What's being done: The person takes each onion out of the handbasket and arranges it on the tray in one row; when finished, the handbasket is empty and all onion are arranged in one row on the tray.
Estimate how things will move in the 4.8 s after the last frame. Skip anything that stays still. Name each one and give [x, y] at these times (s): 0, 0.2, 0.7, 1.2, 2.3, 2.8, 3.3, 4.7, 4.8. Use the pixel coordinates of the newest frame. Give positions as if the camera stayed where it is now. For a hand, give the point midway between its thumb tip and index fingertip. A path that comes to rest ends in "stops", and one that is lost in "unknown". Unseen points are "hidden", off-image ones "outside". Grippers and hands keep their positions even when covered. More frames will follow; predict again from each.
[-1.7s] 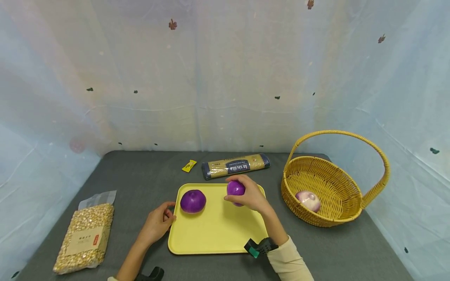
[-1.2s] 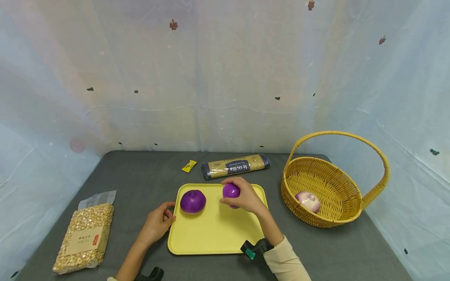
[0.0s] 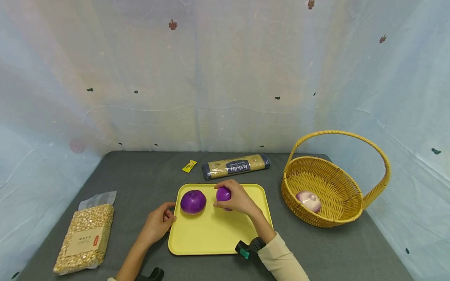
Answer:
right hand: [211, 197] [211, 199] [211, 203] [209, 201] [209, 196] [222, 184] [239, 176] [288, 166] [293, 165]

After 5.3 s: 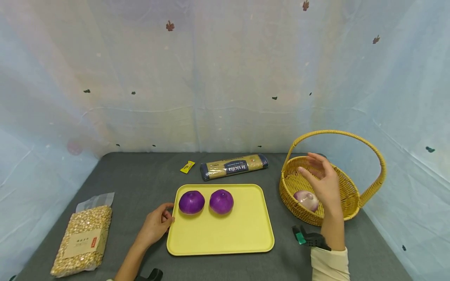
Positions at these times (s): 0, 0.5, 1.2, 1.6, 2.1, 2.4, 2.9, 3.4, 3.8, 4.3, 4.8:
pale pink-white onion: [306, 201] [306, 201] [306, 201] [306, 201] [306, 201] [306, 201] [306, 201] [306, 201] [306, 200] [307, 196] [312, 186]
right hand: [303, 162] [307, 160] [309, 162] [308, 164] [306, 169] [303, 174] [297, 184] [294, 191] [294, 193] [298, 188] [303, 176]

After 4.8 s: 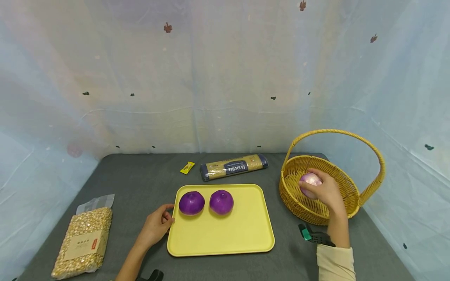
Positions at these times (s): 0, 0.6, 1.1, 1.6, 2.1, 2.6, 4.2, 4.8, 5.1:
pale pink-white onion: [311, 185] [307, 181] [300, 180] [293, 181] [285, 183] [276, 186] [261, 195] [258, 198] [258, 199]
right hand: [302, 176] [298, 172] [290, 172] [282, 174] [274, 177] [264, 180] [249, 190] [247, 194] [246, 195]

